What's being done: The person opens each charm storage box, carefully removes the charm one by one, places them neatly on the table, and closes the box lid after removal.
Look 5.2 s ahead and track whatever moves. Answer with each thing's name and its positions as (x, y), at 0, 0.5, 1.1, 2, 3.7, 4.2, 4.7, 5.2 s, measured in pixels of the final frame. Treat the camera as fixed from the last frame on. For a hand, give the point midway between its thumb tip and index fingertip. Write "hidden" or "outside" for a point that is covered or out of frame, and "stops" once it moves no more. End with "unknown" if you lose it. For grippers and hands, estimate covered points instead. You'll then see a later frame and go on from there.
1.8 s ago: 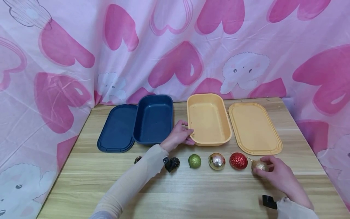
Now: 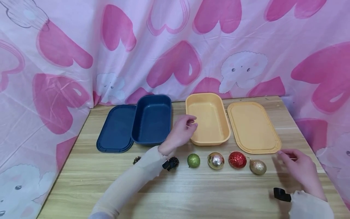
yellow box lid: (253, 127) (253, 127) (253, 127) (256, 126) hidden hidden (259, 110) (251, 107)
left hand: (198, 122) (240, 128) (251, 137) (251, 140) (243, 138) (205, 129) (188, 126) (188, 128)

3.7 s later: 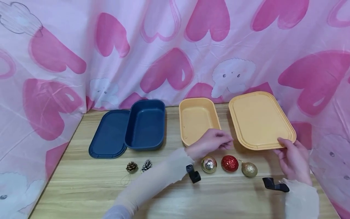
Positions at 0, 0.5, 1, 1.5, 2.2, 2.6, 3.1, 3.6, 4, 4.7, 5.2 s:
yellow box lid: hidden hidden (248, 113) (241, 110) (223, 111) (212, 116) (208, 122) (203, 124) (201, 124) stops
left hand: (234, 141) (198, 132) (181, 130) stops

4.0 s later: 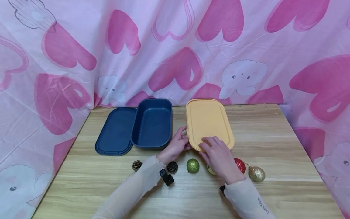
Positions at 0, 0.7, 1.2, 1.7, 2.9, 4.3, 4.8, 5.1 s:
left hand: (189, 133) (189, 133) (189, 133) (189, 133) (190, 136) (107, 140) (92, 149) (94, 151)
right hand: (200, 151) (200, 147) (200, 147) (199, 147) (199, 148) (174, 141) (170, 143) (168, 143)

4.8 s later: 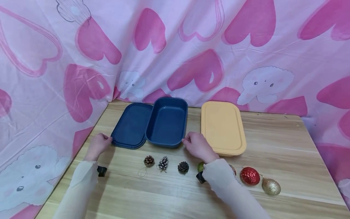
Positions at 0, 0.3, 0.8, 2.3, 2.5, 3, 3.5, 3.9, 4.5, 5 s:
dark blue box lid: (132, 125) (132, 125) (132, 125) (128, 123) (128, 123) (127, 121) (125, 119) (126, 117) (126, 116) (128, 112)
left hand: (109, 141) (110, 143) (110, 145) (111, 133) (110, 133) (109, 133) (107, 130) (108, 128) (111, 129) (118, 131)
right hand: (184, 143) (182, 143) (183, 143) (183, 143) (183, 143) (183, 143) (183, 143) (183, 143) (183, 141) (166, 133)

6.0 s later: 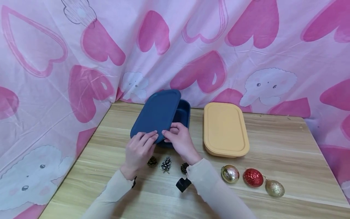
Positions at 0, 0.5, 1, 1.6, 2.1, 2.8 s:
dark blue box lid: (156, 116) (166, 116) (168, 118) (170, 119) (170, 121) hidden
left hand: (156, 138) (144, 126) (147, 126) (150, 126) (151, 128) unknown
right hand: (164, 129) (176, 130) (180, 133) (184, 132) (186, 133) unknown

